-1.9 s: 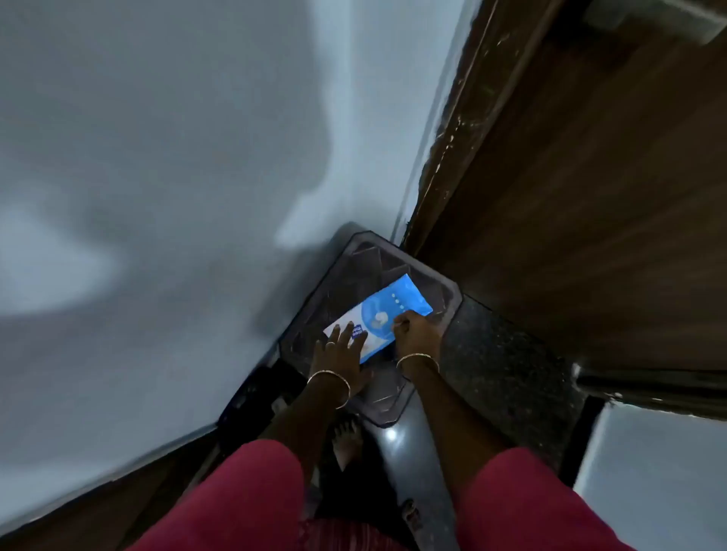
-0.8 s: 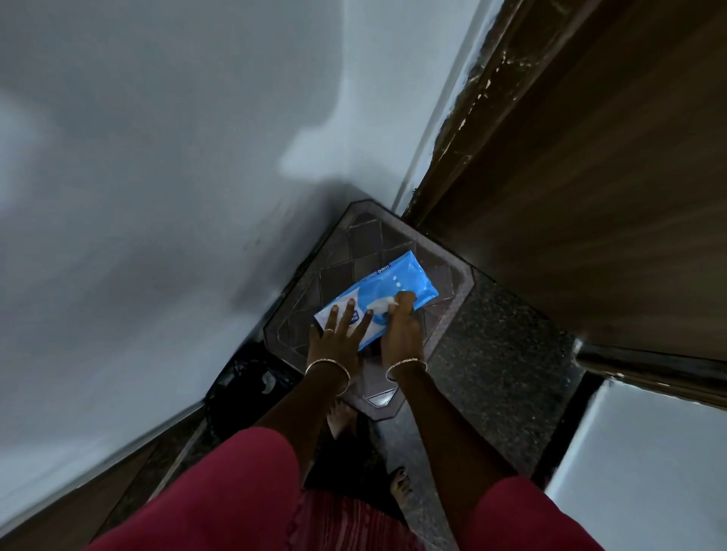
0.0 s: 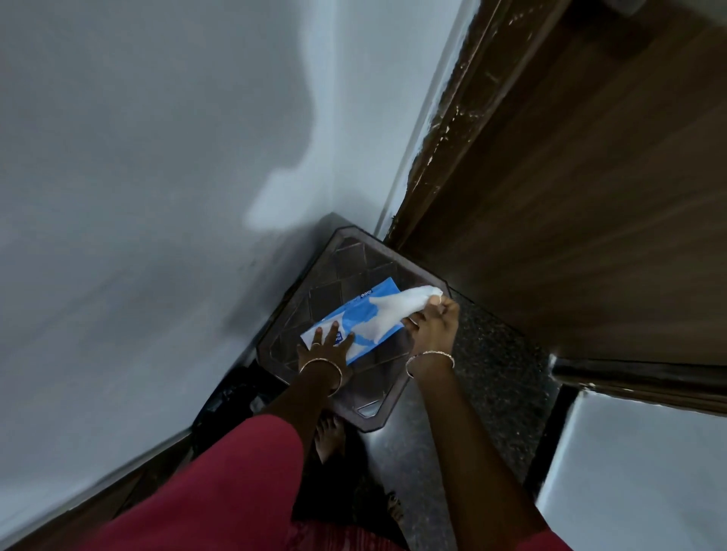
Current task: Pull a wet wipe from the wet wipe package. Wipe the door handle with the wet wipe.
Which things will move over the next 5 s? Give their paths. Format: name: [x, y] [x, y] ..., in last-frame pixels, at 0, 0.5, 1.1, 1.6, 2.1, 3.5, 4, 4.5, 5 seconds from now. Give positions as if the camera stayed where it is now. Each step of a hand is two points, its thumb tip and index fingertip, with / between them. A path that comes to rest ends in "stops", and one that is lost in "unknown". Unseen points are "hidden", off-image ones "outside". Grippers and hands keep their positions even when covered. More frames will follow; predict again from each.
white wet wipe: [398, 307] [421, 324] [582, 338] outside outside [665, 5] outside [689, 26] [716, 65]
left hand: [353, 371]/[353, 331] [378, 323]/[387, 331] [560, 320]/[552, 313] outside/[705, 260] outside [595, 39]/[603, 44] [613, 39]/[629, 41] [616, 44]/[631, 48] [624, 40]/[628, 50]
right hand: [430, 301]/[427, 300] [456, 305]/[453, 302] [663, 297]/[684, 309] outside outside outside outside outside outside/[722, 2]

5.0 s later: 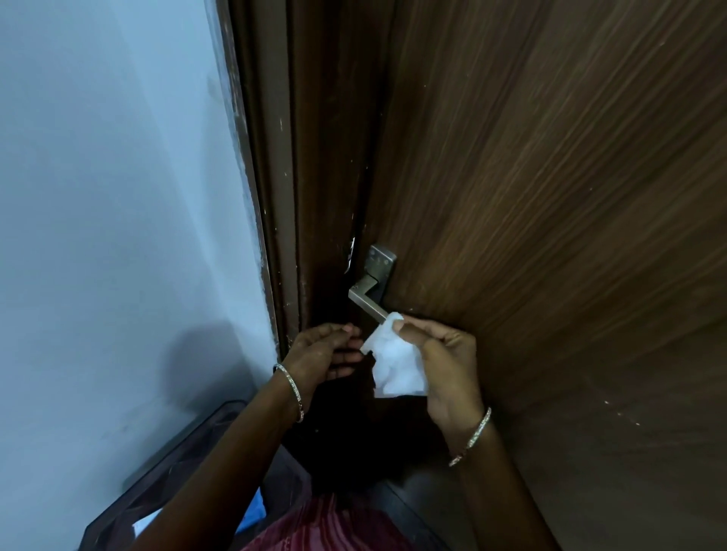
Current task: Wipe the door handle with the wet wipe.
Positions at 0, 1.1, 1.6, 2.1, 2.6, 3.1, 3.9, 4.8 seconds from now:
white wet wipe: [395, 359] [386, 346] [405, 357] [386, 366] [367, 280] [359, 294] [373, 309] [358, 289]
left hand: [352, 329]/[362, 332] [348, 325]/[358, 330] [379, 328]/[385, 339] [379, 323]/[382, 324] [367, 280]/[366, 264] [359, 277]/[357, 272] [360, 283]/[362, 295] [369, 280]/[366, 273]
right hand: [396, 326]/[394, 322] [384, 319]/[377, 323] [401, 341]/[397, 329] [404, 345]/[395, 330] [406, 341]/[407, 318] [406, 343]/[408, 322] [403, 346]/[401, 331] [404, 348]/[403, 329]

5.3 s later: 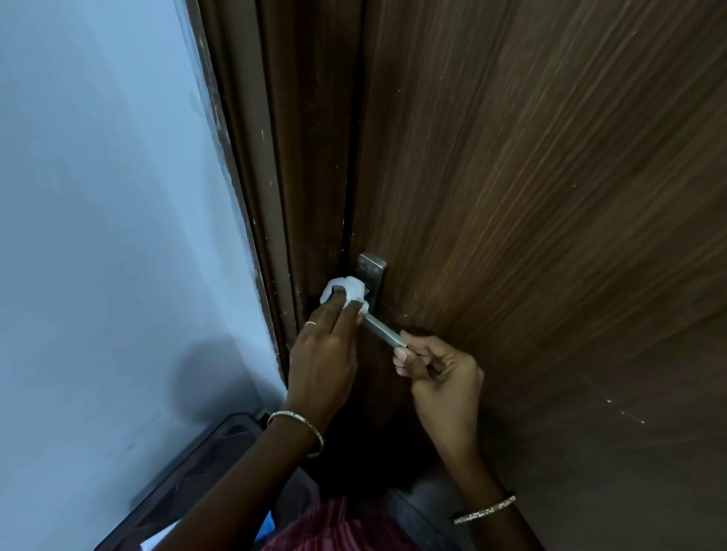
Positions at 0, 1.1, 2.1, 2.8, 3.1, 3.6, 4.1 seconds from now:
white wet wipe: [346, 290] [356, 263] [361, 274] [371, 271] [362, 259] [354, 280] [356, 282]
left hand: [354, 320]/[355, 303] [365, 267]/[353, 253] [352, 265]/[353, 256] [371, 285]/[360, 256] [362, 265]/[353, 248] [348, 275]/[353, 285] [356, 279]/[357, 280]

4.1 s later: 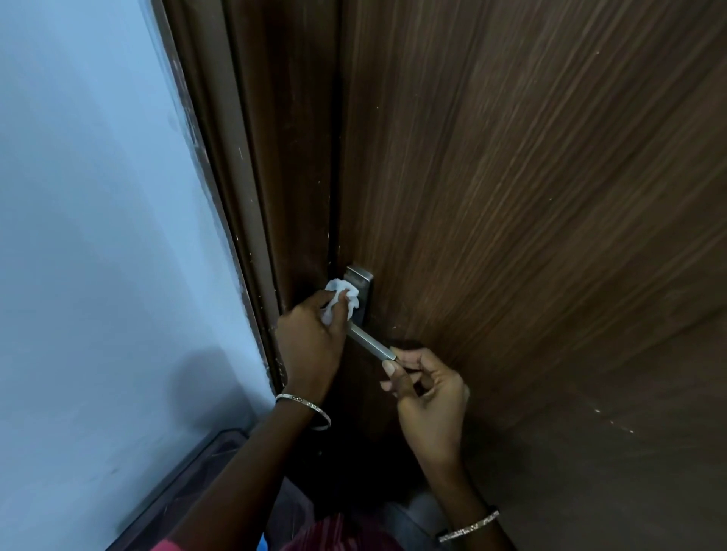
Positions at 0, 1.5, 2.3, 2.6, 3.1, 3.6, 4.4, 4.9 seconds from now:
white wet wipe: [343, 295] [344, 295] [341, 307] [336, 321] [344, 306] [329, 311] [324, 315] [337, 328]
left hand: [344, 293]/[344, 293] [334, 285]/[340, 286] [339, 298]/[335, 308] [326, 310]/[328, 317] [345, 298]/[342, 300] [326, 303]/[333, 315] [323, 320]/[319, 317] [333, 329]/[328, 326]

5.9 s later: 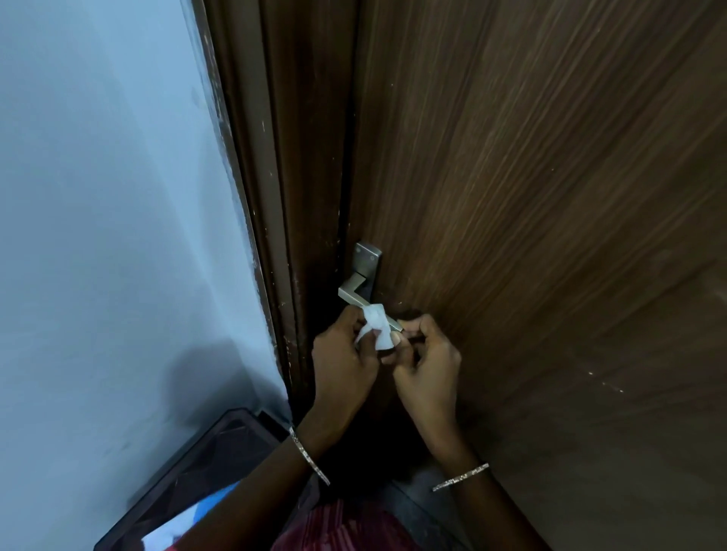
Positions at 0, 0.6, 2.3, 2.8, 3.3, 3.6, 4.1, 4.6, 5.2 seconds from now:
white wet wipe: [377, 325] [413, 350] [362, 309] [363, 306] [372, 299] [380, 307] [338, 291] [351, 306] [362, 297]
left hand: [370, 331]/[372, 322] [337, 322]/[358, 310] [316, 324]/[359, 287] [321, 324]/[362, 280] [323, 324]/[364, 281] [351, 336]/[351, 307] [346, 299]/[349, 291] [351, 302]/[357, 300] [364, 297]/[360, 290]
right hand: [399, 338]/[398, 334] [406, 340]/[417, 326] [360, 303]/[361, 295] [360, 311]/[350, 299] [367, 302]/[360, 298] [380, 323]/[373, 326] [407, 323]/[395, 306] [394, 331]/[390, 307] [390, 334]/[389, 309]

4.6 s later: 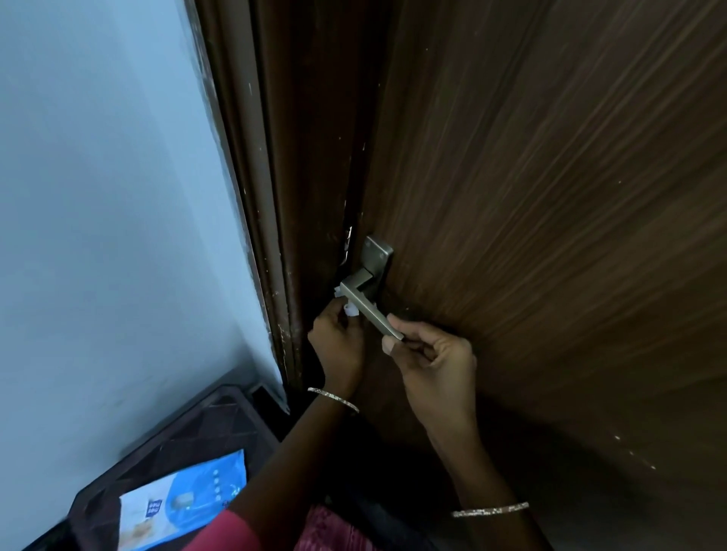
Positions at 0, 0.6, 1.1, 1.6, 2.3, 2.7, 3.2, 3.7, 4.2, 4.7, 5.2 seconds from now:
white wet wipe: [350, 306] [362, 298] [342, 281] [342, 304] [341, 272] [341, 277] [347, 313] [337, 276] [372, 278] [358, 237] [351, 260]
left hand: [350, 302]/[358, 300] [365, 299]/[362, 290] [339, 290]/[339, 270] [345, 308]/[349, 305] [329, 297]/[339, 264] [335, 307]/[342, 278] [342, 323]/[348, 320] [326, 285]/[339, 260] [370, 299]/[373, 285] [352, 243]/[361, 226] [343, 265]/[347, 256]
right hand: [390, 344]/[390, 317] [385, 347]/[387, 320] [384, 349]/[383, 322] stops

